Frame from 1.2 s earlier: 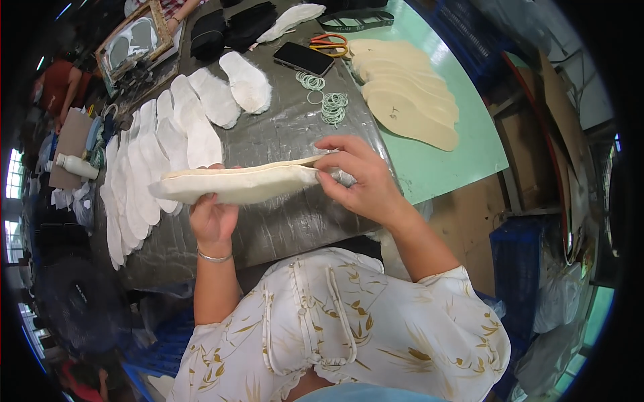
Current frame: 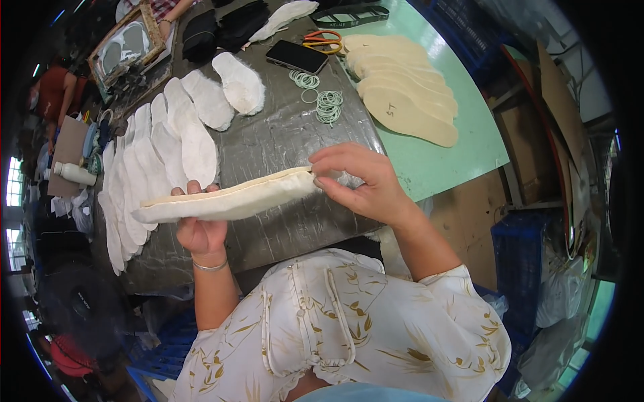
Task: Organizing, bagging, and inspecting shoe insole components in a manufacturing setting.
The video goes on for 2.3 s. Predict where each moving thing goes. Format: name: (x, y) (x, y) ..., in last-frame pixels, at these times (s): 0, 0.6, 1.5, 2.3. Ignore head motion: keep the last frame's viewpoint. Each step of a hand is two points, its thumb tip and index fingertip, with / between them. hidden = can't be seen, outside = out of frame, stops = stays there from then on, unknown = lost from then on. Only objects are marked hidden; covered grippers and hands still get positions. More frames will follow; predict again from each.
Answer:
white fur insole stack with beige backing: (233, 198) (233, 200) (255, 173) (279, 182)
left hand: (190, 219)/(180, 203) (189, 221)/(181, 205) (197, 160)/(221, 139) (269, 172)/(283, 158)
right hand: (325, 182)/(319, 170) (321, 179)/(313, 162) (315, 166)/(307, 170) (311, 185)/(306, 187)

